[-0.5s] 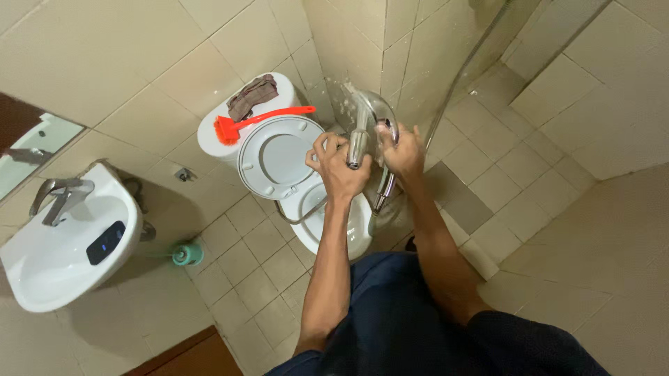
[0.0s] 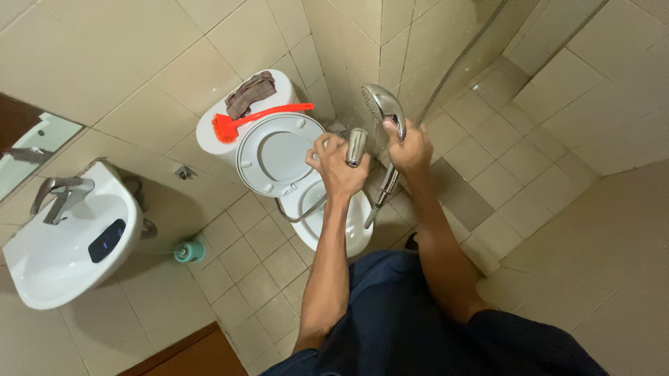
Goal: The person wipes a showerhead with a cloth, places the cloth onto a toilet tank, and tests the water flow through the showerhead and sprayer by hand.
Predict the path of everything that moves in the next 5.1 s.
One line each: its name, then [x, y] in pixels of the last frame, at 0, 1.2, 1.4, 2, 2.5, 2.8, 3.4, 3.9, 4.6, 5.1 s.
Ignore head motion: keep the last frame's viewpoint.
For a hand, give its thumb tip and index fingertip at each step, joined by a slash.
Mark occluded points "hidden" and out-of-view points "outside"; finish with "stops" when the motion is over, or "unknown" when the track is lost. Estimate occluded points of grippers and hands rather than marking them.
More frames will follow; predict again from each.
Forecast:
chrome showerhead: [395, 115] [397, 107] [392, 110] [390, 112] [383, 114] [379, 114] stops
right hand: [386, 122]/[397, 125] [389, 119]/[399, 122] [386, 122]/[396, 121] [383, 124]/[396, 123] [379, 129]/[394, 121] [379, 131]/[389, 119] [373, 132]/[387, 121] [373, 134]/[383, 121] [376, 135]/[386, 120] [377, 138]/[388, 125]

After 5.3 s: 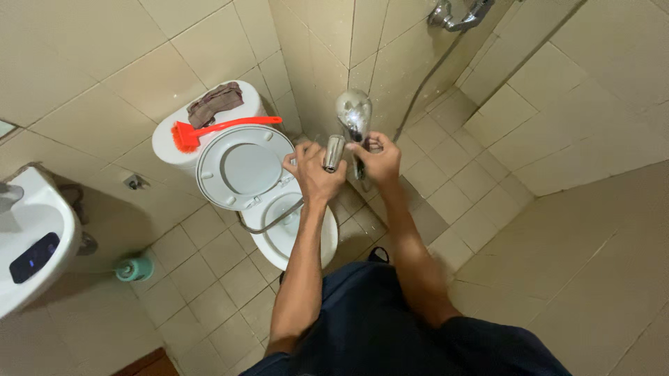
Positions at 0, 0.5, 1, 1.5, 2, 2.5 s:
chrome showerhead: [355, 122] [357, 104] [356, 111] [353, 102] [351, 104] [345, 108]
left hand: [344, 161]/[334, 164] [349, 162]/[340, 161] [350, 159]/[341, 159] [354, 170]/[346, 166] [347, 163]/[337, 164] [345, 160]/[336, 158]
right hand: [350, 144]/[361, 134] [352, 123]/[360, 117] [351, 131]/[359, 124] [355, 120]/[361, 110] [353, 124]/[359, 113] [351, 126]/[354, 116]

